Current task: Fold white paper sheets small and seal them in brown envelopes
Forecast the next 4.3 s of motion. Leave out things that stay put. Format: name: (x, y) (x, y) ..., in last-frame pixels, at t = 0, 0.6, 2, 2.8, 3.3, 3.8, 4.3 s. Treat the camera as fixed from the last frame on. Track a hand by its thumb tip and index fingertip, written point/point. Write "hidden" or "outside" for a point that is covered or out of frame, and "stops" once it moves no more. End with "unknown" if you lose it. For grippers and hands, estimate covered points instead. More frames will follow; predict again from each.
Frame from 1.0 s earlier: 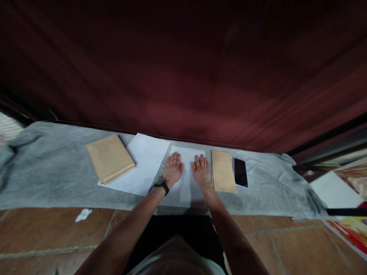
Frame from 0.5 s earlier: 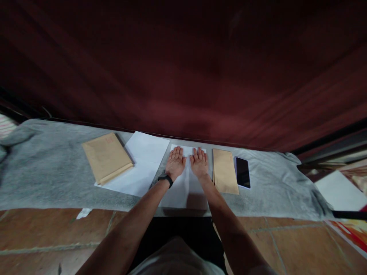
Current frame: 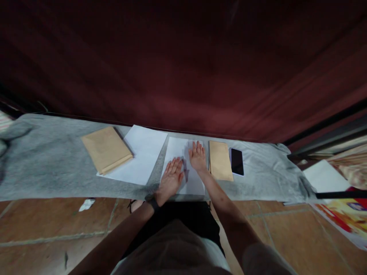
white paper sheet: (185, 164) (185, 164) (182, 172) (181, 180) (182, 181) (183, 169) (182, 166)
left hand: (182, 172)/(181, 160) (176, 195)/(174, 179) (161, 200)/(170, 195) (155, 197)/(165, 193) (156, 194)/(165, 191) (162, 178)/(161, 181) (162, 171)/(161, 173)
right hand: (189, 153)/(193, 145) (194, 191)/(195, 178) (202, 198)/(195, 194) (206, 197)/(199, 190) (202, 195)/(197, 192) (203, 179)/(201, 183) (201, 176)/(202, 172)

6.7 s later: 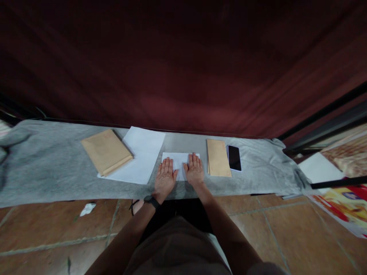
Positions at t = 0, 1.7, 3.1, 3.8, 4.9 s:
white paper sheet: (181, 167) (182, 166) (186, 173) (186, 173) (189, 152)
right hand: (185, 165)/(191, 156) (179, 190)/(181, 177) (186, 189)/(185, 176) (188, 168)/(187, 160) unknown

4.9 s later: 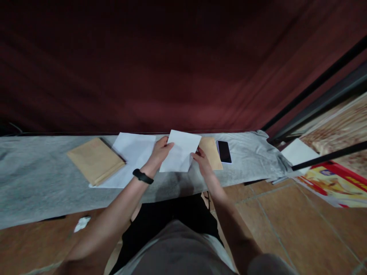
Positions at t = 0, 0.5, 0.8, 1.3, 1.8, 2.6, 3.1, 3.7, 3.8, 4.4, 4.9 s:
white paper sheet: (180, 151) (177, 173) (177, 174) (177, 174) (177, 175) (178, 168) stops
left hand: (175, 146)/(175, 145) (161, 185)/(172, 180) (172, 182)/(179, 174) (177, 170)/(178, 162) (164, 191)/(168, 184) (164, 173)/(165, 175) (164, 170)/(163, 172) (164, 170)/(163, 171) (164, 169)/(163, 169) (175, 172)/(168, 162) (172, 173)/(169, 162)

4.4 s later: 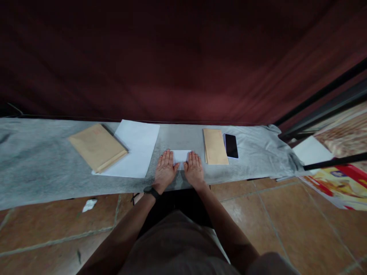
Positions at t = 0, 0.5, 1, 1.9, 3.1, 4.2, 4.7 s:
left hand: (178, 164)/(172, 153) (175, 164)/(173, 153) (183, 166)/(181, 156) (172, 173)/(173, 161) (172, 164)/(171, 153) unknown
right hand: (185, 164)/(190, 154) (178, 163)/(181, 153) (187, 165)/(190, 154) (185, 175)/(189, 163) (185, 162)/(189, 152) unknown

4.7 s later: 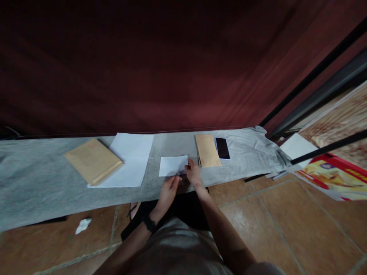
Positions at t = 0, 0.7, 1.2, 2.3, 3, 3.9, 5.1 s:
left hand: (178, 177)/(181, 179) (174, 179)/(175, 168) (169, 177)/(165, 166) (171, 172)/(170, 161) (173, 171)/(170, 161) (190, 176)/(191, 167) (169, 180)/(164, 168)
right hand: (187, 167)/(186, 160) (175, 170)/(174, 163) (182, 173)/(184, 163) (174, 171)/(173, 162) (182, 171)/(185, 160) (185, 186)/(185, 175) (179, 185)/(179, 173)

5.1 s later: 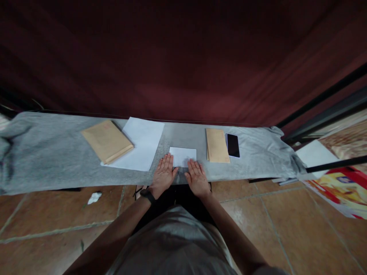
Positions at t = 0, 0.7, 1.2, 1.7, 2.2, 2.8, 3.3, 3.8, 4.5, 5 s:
white paper sheet: (183, 157) (183, 157) (183, 157) (183, 157) (182, 158) (182, 158) (184, 151) (184, 149) (193, 150) (182, 157)
left hand: (176, 169)/(172, 157) (182, 162)/(182, 151) (177, 161)/(173, 150) (181, 167)/(182, 158) (185, 168)/(183, 159) (187, 167)/(185, 159) (186, 154)/(186, 152) (175, 150)/(175, 149) (181, 153)/(174, 143) (170, 159)/(165, 146)
right hand: (186, 175)/(187, 164) (185, 161)/(186, 152) (190, 163)/(194, 153) (189, 169)/(191, 158) (194, 162)/(195, 154) (195, 160)/(193, 160) (198, 150)/(191, 152) (192, 158)/(191, 156) (194, 152)/(188, 150) (196, 160)/(198, 156)

